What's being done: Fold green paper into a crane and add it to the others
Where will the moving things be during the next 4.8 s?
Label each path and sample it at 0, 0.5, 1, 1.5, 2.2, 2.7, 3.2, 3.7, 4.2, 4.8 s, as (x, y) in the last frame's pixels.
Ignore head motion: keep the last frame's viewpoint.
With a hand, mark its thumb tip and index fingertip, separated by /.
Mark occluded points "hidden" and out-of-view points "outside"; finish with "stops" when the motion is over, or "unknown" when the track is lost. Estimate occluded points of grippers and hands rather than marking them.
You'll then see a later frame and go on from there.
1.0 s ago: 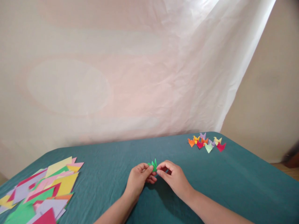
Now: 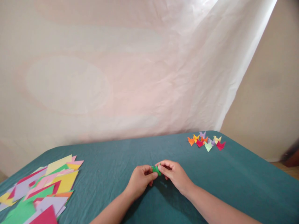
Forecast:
bright green paper crane: (157, 170) (157, 171) (158, 172) (158, 172) (154, 167) (155, 166) (155, 169) (157, 173) (157, 177) (158, 176)
left hand: (158, 174)/(155, 179) (159, 176)/(155, 180) (159, 175)/(155, 181) (160, 175)/(155, 182) (156, 169)/(153, 172) (156, 171)/(154, 176) (154, 174)/(154, 176) (154, 174)/(156, 174) (154, 176)/(155, 178) (155, 178)/(156, 178)
right hand: (159, 167)/(156, 168) (158, 170)/(154, 169) (158, 170)/(155, 170) (158, 169)/(156, 171) (156, 172)/(158, 175) (158, 171)/(160, 177) (158, 171)/(156, 171) (160, 172)/(159, 172) (160, 176)/(160, 177) (158, 193)/(156, 167)

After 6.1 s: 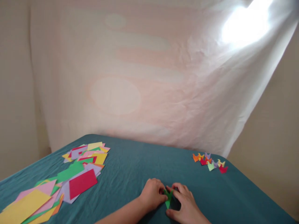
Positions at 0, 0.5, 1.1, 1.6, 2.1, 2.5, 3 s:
right hand: (169, 215)/(167, 191) (170, 203)/(168, 195) (172, 198)/(172, 198) (173, 198)/(173, 198) (172, 198)/(171, 199) (173, 199)/(172, 198) (170, 206)/(168, 189)

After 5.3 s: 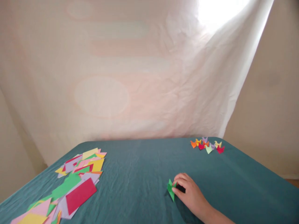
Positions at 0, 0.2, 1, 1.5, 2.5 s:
right hand: (176, 188)/(175, 190) (179, 190)/(178, 190) (178, 194)/(173, 183) (178, 205)/(172, 180) (180, 191)/(175, 180)

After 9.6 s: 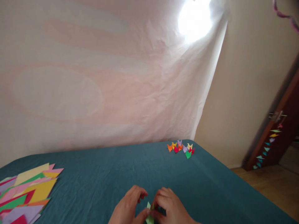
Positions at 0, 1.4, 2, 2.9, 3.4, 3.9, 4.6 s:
pale green paper crane: (149, 215) (148, 190) (148, 187) (146, 189) (148, 193) (148, 201) (147, 204)
left hand: (142, 211)/(147, 200) (149, 196)/(145, 201) (148, 194)/(146, 203) (145, 194)/(144, 203) (144, 194)/(147, 195) (143, 198)/(148, 200) (141, 203)/(145, 208)
right hand: (153, 215)/(153, 215) (149, 196)/(148, 194) (149, 192)/(153, 199) (149, 194)/(149, 195) (152, 194)/(149, 195) (153, 197)/(150, 195) (147, 208)/(147, 202)

